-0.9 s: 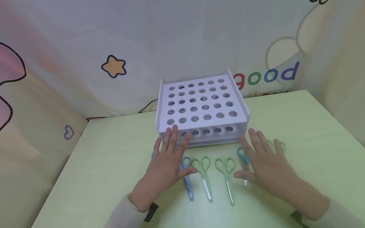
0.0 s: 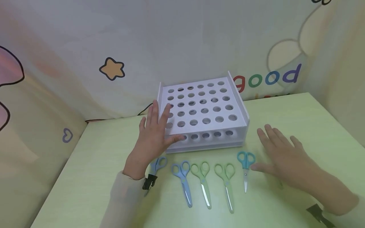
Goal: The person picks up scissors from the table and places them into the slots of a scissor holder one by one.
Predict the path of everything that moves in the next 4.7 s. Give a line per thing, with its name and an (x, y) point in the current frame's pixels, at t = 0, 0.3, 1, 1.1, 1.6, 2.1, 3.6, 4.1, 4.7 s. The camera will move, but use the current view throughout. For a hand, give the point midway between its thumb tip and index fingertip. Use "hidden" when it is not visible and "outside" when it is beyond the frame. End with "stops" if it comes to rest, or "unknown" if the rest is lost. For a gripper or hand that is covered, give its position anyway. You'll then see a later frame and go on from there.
light green scissors: (276, 157) (276, 157) (276, 157) (276, 157) (276, 157) (276, 157) (278, 136) (283, 136) (283, 123)
left hand: (179, 121) (173, 121) stops
right hand: (252, 145) (260, 143) (273, 142) (273, 144) (275, 146) (275, 150) (282, 130) (285, 124) (285, 114)

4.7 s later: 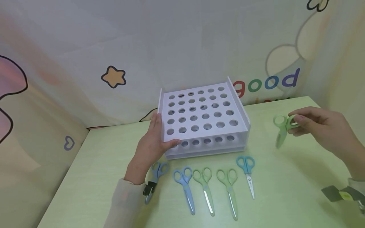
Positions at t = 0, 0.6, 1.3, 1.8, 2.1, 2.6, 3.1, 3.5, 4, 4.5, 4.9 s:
light green scissors: (284, 129) (280, 118) (268, 101) (263, 99) (261, 98) (255, 97) (241, 105) (241, 109) (236, 113) (234, 118) (234, 119)
right hand: (286, 118) (284, 109) (277, 93) (272, 90) (268, 89) (265, 90) (248, 98) (244, 101) (241, 108) (238, 113) (236, 115)

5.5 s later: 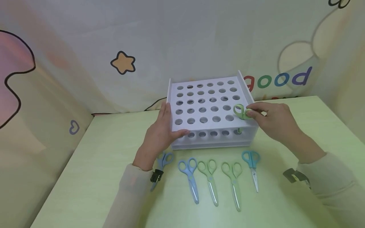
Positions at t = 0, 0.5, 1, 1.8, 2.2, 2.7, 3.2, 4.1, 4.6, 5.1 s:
teal-handled scissors: (253, 167) (253, 167) (253, 167) (253, 167) (254, 170) (257, 169) (261, 165) (265, 146) (270, 139) (266, 131)
right hand: (245, 112) (262, 109) (257, 141) (250, 154) (252, 158) (260, 160) (260, 153) (267, 140) (276, 134) (269, 125)

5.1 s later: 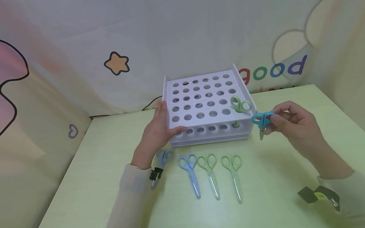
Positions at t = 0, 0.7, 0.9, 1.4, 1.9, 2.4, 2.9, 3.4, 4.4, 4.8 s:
teal-handled scissors: (262, 122) (251, 109) (246, 107) (233, 101) (222, 101) (214, 109) stops
right hand: (266, 117) (255, 100) (252, 97) (238, 94) (226, 96) (216, 106) (216, 106) (218, 107) (217, 104) (218, 103)

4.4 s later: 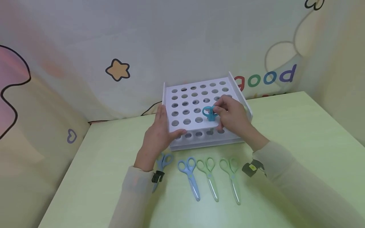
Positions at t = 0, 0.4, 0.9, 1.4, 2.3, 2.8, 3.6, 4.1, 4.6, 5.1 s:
light green scissors: (232, 175) (232, 175) (232, 175) (232, 175) (232, 175) (232, 175) (232, 175) (235, 171) (238, 164) (239, 153)
right hand: (215, 109) (215, 108) (214, 109) (214, 112) (224, 113) (229, 139) (231, 161) (240, 161) (240, 152) (239, 139)

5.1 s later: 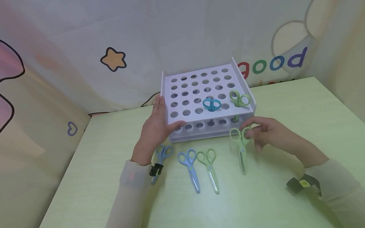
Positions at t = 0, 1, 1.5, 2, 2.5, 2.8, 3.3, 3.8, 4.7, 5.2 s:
light green scissors: (241, 146) (233, 130) (224, 120) (215, 111) (205, 103) (201, 100) (193, 98) (189, 104) (186, 110) (186, 109)
right hand: (242, 131) (233, 116) (227, 107) (220, 100) (212, 90) (209, 91) (203, 95) (197, 101) (190, 107) (192, 107)

